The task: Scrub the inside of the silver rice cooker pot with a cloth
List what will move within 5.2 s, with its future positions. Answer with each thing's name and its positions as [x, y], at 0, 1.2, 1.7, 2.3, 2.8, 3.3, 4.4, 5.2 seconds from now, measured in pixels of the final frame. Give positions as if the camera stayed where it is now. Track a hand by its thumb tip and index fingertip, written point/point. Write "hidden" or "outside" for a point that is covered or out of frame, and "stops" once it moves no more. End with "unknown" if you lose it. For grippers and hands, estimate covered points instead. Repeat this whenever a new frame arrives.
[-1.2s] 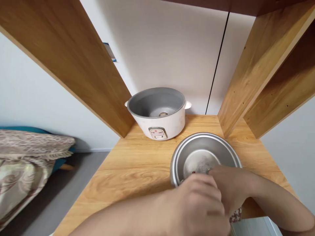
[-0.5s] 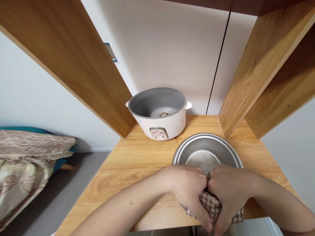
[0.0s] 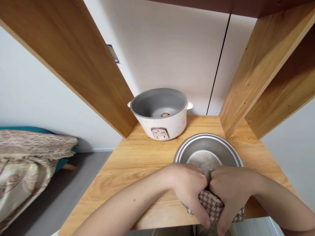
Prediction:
brown houndstooth cloth: [212, 205] [212, 202] [212, 202] [211, 200] [205, 201] [210, 201] stops
left hand: [207, 231]/[193, 206] [211, 231]/[200, 196] [209, 230]/[199, 197] [213, 225]/[199, 197] [214, 204]/[202, 182] [205, 229]/[192, 205] [207, 227]/[195, 205] [207, 227]/[194, 203]
right hand: outside/[223, 208] outside/[228, 211] outside/[223, 210] outside/[232, 216] [216, 232]/[228, 211] [215, 235]/[221, 206] stops

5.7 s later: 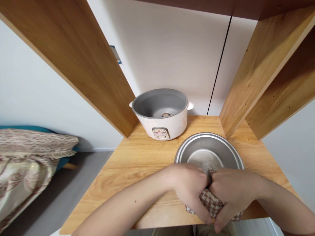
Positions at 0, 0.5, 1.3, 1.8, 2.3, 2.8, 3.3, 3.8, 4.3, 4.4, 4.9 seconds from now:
left hand: [208, 227]/[195, 204] [208, 227]/[196, 205] [205, 225]/[195, 204] [205, 225]/[196, 203] [206, 229]/[200, 199] [210, 216]/[200, 192] [210, 234]/[194, 201] [209, 226]/[194, 201] stops
right hand: [216, 235]/[220, 207] [215, 234]/[221, 206] outside/[219, 212] outside/[224, 217] outside/[217, 215] [218, 234]/[230, 210] [213, 227]/[221, 211] [214, 228]/[220, 211] [214, 229]/[221, 209] [214, 229]/[221, 208] [213, 230]/[218, 208]

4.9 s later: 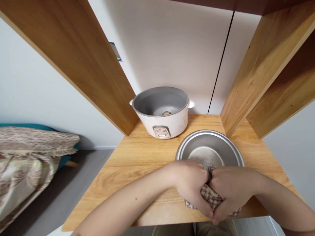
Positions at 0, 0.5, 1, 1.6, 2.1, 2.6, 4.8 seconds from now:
left hand: [212, 224]/[196, 200] [211, 223]/[196, 199] [211, 223]/[195, 199] [211, 223]/[196, 199] [211, 223]/[198, 198] [212, 212]/[197, 192] [214, 216]/[197, 193]
right hand: [214, 228]/[219, 206] [214, 227]/[219, 206] [215, 227]/[219, 204] [214, 227]/[219, 206] [214, 226]/[219, 206] [221, 229]/[232, 206] [217, 229]/[219, 208]

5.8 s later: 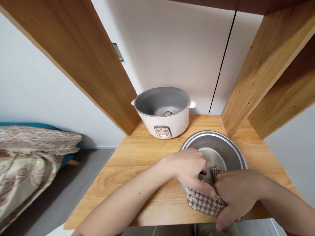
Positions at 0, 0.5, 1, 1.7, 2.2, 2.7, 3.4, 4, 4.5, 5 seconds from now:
brown houndstooth cloth: [208, 200] [214, 196] stops
left hand: [214, 200]/[196, 181] [222, 231]/[199, 196] [220, 226]/[199, 196] stops
right hand: [218, 235]/[228, 211] [218, 221]/[222, 207] [219, 225]/[223, 210] [218, 227]/[221, 205] [218, 228]/[221, 206] [218, 227]/[221, 206] [218, 228]/[221, 205] [219, 228]/[220, 205] [218, 226]/[221, 205] [218, 227]/[223, 207]

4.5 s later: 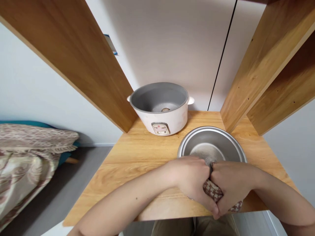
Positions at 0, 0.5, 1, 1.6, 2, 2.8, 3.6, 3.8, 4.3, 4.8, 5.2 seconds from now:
brown houndstooth cloth: [213, 191] [213, 193] [215, 194] [213, 201] [214, 201] [214, 201] [213, 202] [213, 201] [213, 201] [212, 200] [207, 200]
left hand: [218, 222]/[199, 194] [219, 224]/[198, 194] [219, 213]/[195, 191] [212, 228]/[197, 197] [214, 229]/[196, 199] [213, 228]/[196, 202] [213, 228]/[198, 202] [213, 227]/[199, 202] [213, 228]/[201, 201] [215, 222]/[194, 194] [214, 193]/[193, 181]
right hand: [217, 224]/[220, 202] [217, 225]/[222, 205] [224, 227]/[232, 208] [223, 232]/[227, 210] [224, 232]/[229, 214] [225, 235]/[223, 212] [222, 233]/[227, 211] outside/[232, 216] outside/[229, 215] [220, 235]/[231, 215] [219, 233]/[229, 212]

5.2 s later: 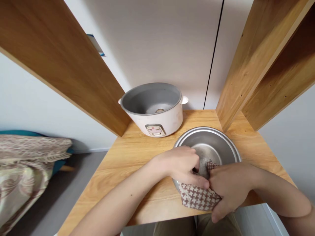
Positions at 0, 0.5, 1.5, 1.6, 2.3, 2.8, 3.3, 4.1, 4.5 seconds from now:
brown houndstooth cloth: [202, 195] [207, 188] [207, 189] [207, 189] [208, 190] [207, 190] [207, 190] [207, 189] [206, 199]
left hand: [208, 189]/[188, 178] [212, 211]/[193, 184] [207, 211]/[193, 192] [207, 212]/[193, 193] [208, 211]/[195, 192] [208, 211]/[193, 193] [208, 210]/[193, 193] [209, 213]/[192, 193] [208, 200]/[188, 182]
right hand: [214, 226]/[224, 205] [211, 215]/[221, 202] [210, 218]/[217, 195] [210, 218]/[217, 195] [210, 220]/[218, 202] [210, 223]/[221, 201] [211, 221]/[223, 199] [211, 221]/[223, 196] [218, 231]/[231, 206]

